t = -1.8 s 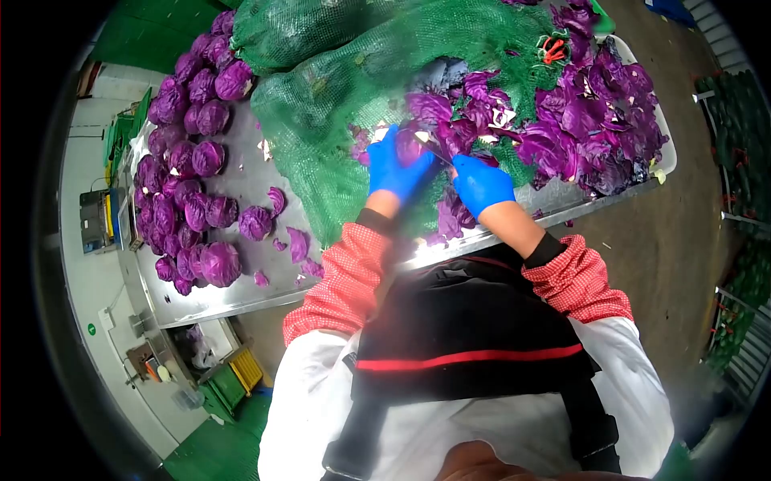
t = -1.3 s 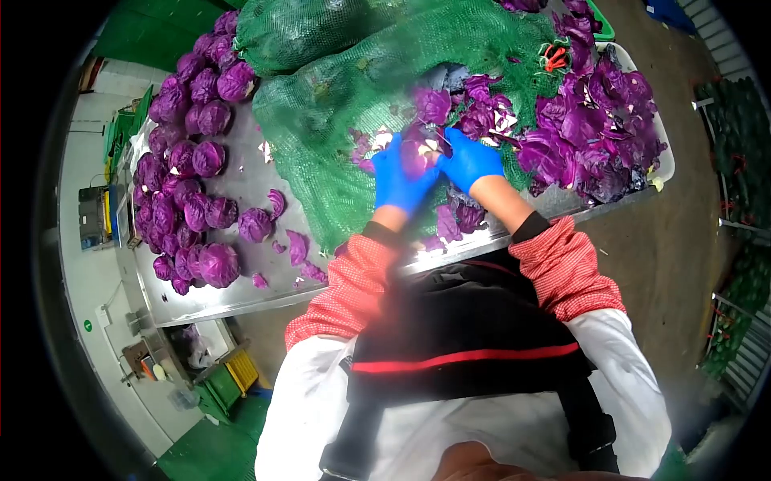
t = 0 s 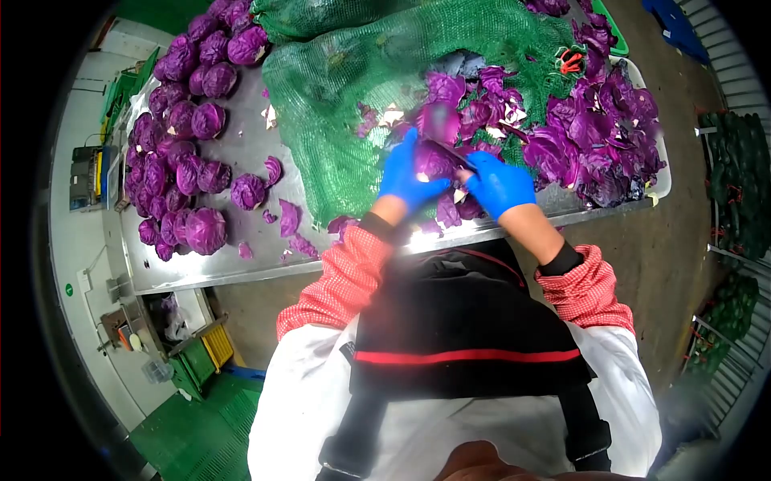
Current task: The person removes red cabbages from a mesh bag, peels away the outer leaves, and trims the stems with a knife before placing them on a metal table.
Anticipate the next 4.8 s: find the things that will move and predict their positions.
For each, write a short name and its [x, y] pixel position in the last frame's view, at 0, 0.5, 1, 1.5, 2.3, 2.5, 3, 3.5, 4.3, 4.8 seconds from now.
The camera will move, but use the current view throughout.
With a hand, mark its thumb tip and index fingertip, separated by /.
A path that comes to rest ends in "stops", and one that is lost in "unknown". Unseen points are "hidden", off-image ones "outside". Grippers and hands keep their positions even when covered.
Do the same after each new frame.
red cabbage: [434, 165] [418, 179] [400, 164] [412, 170] [397, 168] [404, 165] [403, 174] [406, 163] [415, 173] [419, 178]
trimming knife: [451, 155] [455, 128] [389, 135] [424, 129] [487, 123] [464, 125] [417, 137] [424, 172] [450, 119] [434, 141]
left hand: [447, 182]/[413, 129] [426, 189]/[401, 138] [388, 152]/[389, 122] [408, 157]/[407, 135] [381, 163]/[408, 145] [368, 150]/[407, 133] [420, 198]/[379, 146] [428, 179]/[392, 154] [436, 204]/[394, 141] [437, 191]/[405, 148]
right hand: [469, 168]/[478, 162] [469, 148]/[472, 140] [425, 174]/[417, 137] [444, 189]/[439, 170] [494, 185]/[480, 181] [452, 165]/[453, 117] [424, 150]/[429, 174] [444, 185]/[448, 181] [449, 144]/[455, 120] [441, 187]/[437, 141]

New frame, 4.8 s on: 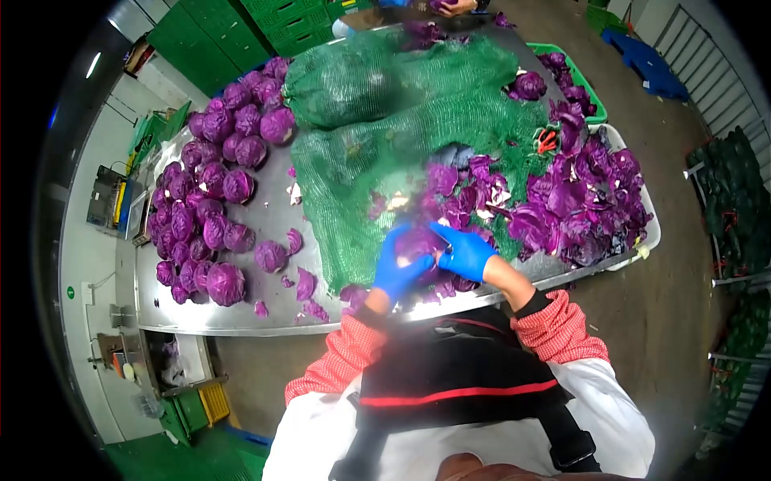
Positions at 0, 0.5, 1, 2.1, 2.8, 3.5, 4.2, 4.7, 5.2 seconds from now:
red cabbage: [418, 250] [407, 235] [398, 226] [401, 243] [402, 237] [405, 246] [382, 235] [208, 235] [214, 176]
trimming knife: [430, 220] [456, 223] [425, 236] [468, 195] [429, 268] [402, 236] [382, 213] [364, 232] [463, 191]
left hand: [432, 260]/[407, 227] [412, 251]/[388, 213] [409, 239]/[364, 196] [383, 252]/[393, 214] [376, 225]/[407, 223] [363, 222]/[408, 212] [346, 240]/[347, 221] [180, 259]/[198, 245] [412, 191]/[423, 190]
right hand: [436, 257]/[432, 221] [462, 242]/[467, 214] [447, 250]/[449, 243] [466, 217]/[475, 201] [440, 268]/[433, 253] [421, 257]/[424, 214] [381, 239]/[385, 227] [369, 256]/[365, 248] [449, 212]/[438, 207]

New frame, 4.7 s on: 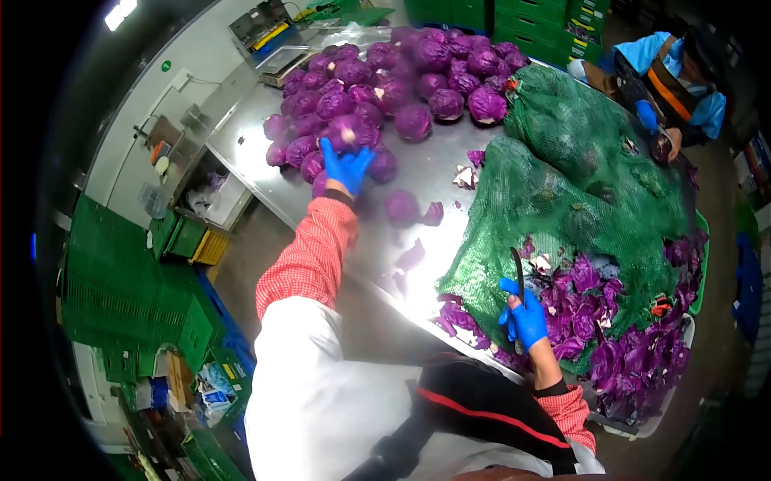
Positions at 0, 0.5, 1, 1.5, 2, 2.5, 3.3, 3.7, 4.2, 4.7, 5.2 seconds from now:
red cabbage: [352, 135] [397, 94] stops
grayish red cabbage: hidden hidden hidden [584, 232] [589, 290] [720, 390] hidden hidden hidden hidden hidden
red cabbage: hidden hidden hidden hidden hidden hidden [550, 193] [569, 216] [572, 256] [575, 320] [565, 318]
trimming knife: [519, 274] [608, 310] [617, 341] [606, 341] [615, 327] [612, 330] [607, 333] [597, 335] [602, 334] [593, 328] [583, 329]
green mesh bag: [554, 228] [554, 228] [579, 216] [551, 230] stops
left hand: [323, 138]/[346, 140] [562, 267]/[569, 272] [606, 212]/[589, 203] [576, 216]/[584, 227] [586, 264]/[595, 281] [700, 395]/[706, 377] [546, 195]/[540, 179] [575, 210]/[563, 191] [583, 250]/[576, 232] [559, 337]/[585, 310] [560, 334]/[563, 289]
right hand: [509, 297]/[506, 285] [590, 317]/[584, 306] [601, 349]/[593, 342] [591, 351]/[582, 345] [600, 339]/[593, 330] [593, 377]/[589, 375] [592, 344]/[582, 339] [581, 345]/[570, 339] [588, 342]/[579, 335] [580, 352]/[580, 339] [583, 346]/[584, 343]

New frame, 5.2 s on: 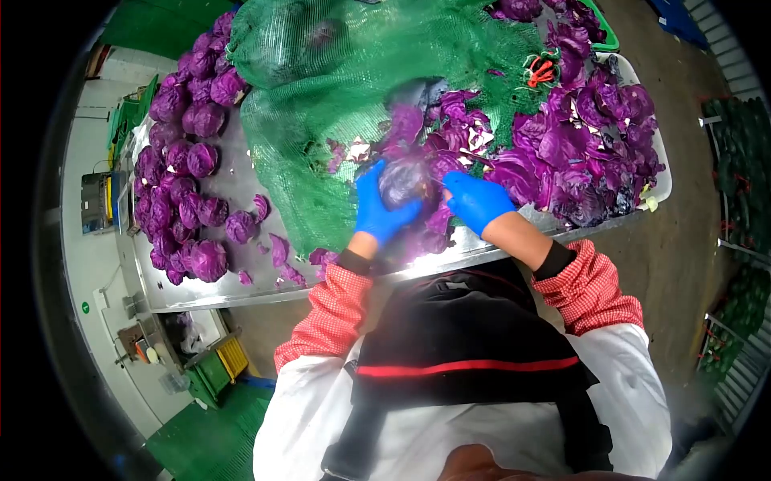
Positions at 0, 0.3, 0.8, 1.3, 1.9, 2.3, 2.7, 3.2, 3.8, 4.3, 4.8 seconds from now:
red cabbage: [408, 185] [417, 183] [383, 222] [412, 200] [409, 199] [407, 205] [410, 204] [415, 199] [415, 202] [404, 196] [418, 199]
trimming knife: [436, 180] [425, 184] [409, 190] [430, 182] [414, 159] [436, 168] [427, 162] [458, 155] [435, 162] [428, 173] [490, 174]
left hand: [417, 205]/[380, 163] [430, 210]/[395, 161] [389, 246]/[356, 204] [420, 204]/[388, 165] [418, 216]/[394, 168] [398, 212]/[398, 214] [415, 213]/[387, 175] [428, 204]/[395, 170] [427, 215]/[398, 174] [406, 201]/[385, 176] [420, 198]/[390, 178]
right hand: [452, 196]/[454, 190] [454, 178]/[456, 176] [409, 206]/[419, 215] [443, 202]/[445, 191] [428, 176]/[430, 149] [431, 198]/[451, 166] [432, 185]/[440, 170] [462, 170]/[475, 161] [430, 189]/[448, 163] [428, 199]/[445, 172] [484, 193]/[488, 199]

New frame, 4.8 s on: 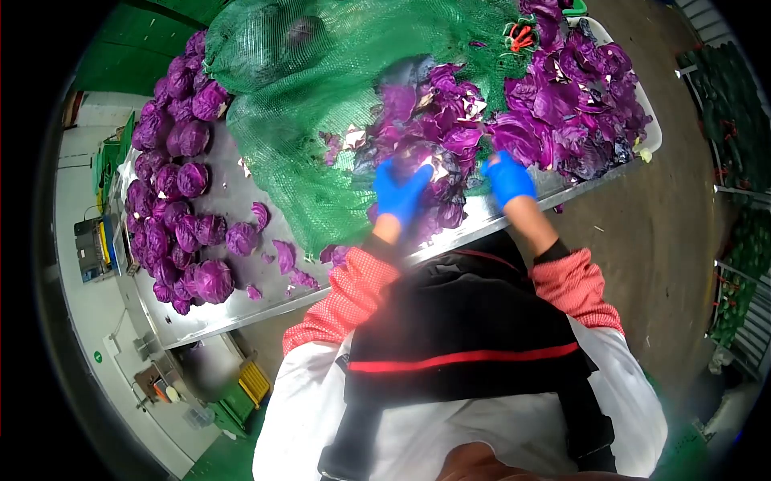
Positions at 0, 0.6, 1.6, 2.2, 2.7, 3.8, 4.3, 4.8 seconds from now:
red cabbage: [424, 173] [422, 174] [411, 172] [437, 148] [450, 147] [429, 177] [427, 181] [417, 184]
trimming knife: [490, 139] [428, 137] [472, 145] [454, 150] [475, 109] [466, 194] [449, 166] [433, 141]
left hand: [428, 170]/[392, 159] [439, 181]/[395, 159] [424, 177]/[390, 146] [458, 161]/[413, 122] [469, 164]/[428, 116] [448, 193]/[399, 146] [451, 187]/[414, 149] [434, 202]/[396, 152]
right hand: [488, 159]/[492, 165] [449, 164]/[455, 150] [474, 169]/[479, 159] [480, 164]/[484, 158] [479, 116]/[487, 119] [484, 200]/[492, 196] [428, 179]/[430, 159] [433, 172]/[449, 148]

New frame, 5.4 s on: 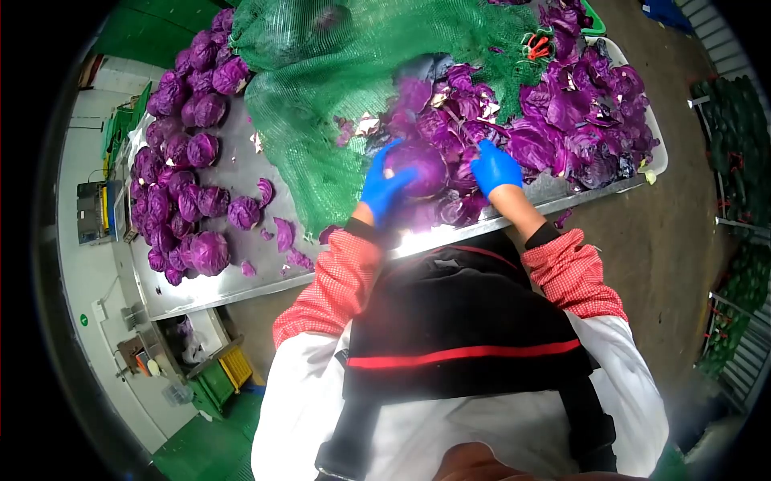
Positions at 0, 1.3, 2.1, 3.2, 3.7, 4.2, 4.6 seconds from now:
red cabbage: [414, 170] [427, 152] [426, 175] [414, 165] [420, 165] [430, 166] [402, 160]
trimming knife: [471, 136] [433, 117] [422, 132] [460, 136] [459, 129] [455, 143] [456, 129]
left hand: [417, 174]/[401, 140] [445, 170]/[408, 134] [443, 198]/[408, 148] [410, 166]/[393, 137] [422, 168]/[399, 139] [438, 167]/[427, 134] [409, 155]/[387, 129]
right hand: [477, 160]/[482, 152] [438, 138]/[446, 119] [432, 148]/[435, 141] [455, 158]/[469, 136] [473, 160]/[477, 144] [444, 167]/[454, 148] [458, 158]/[466, 139]

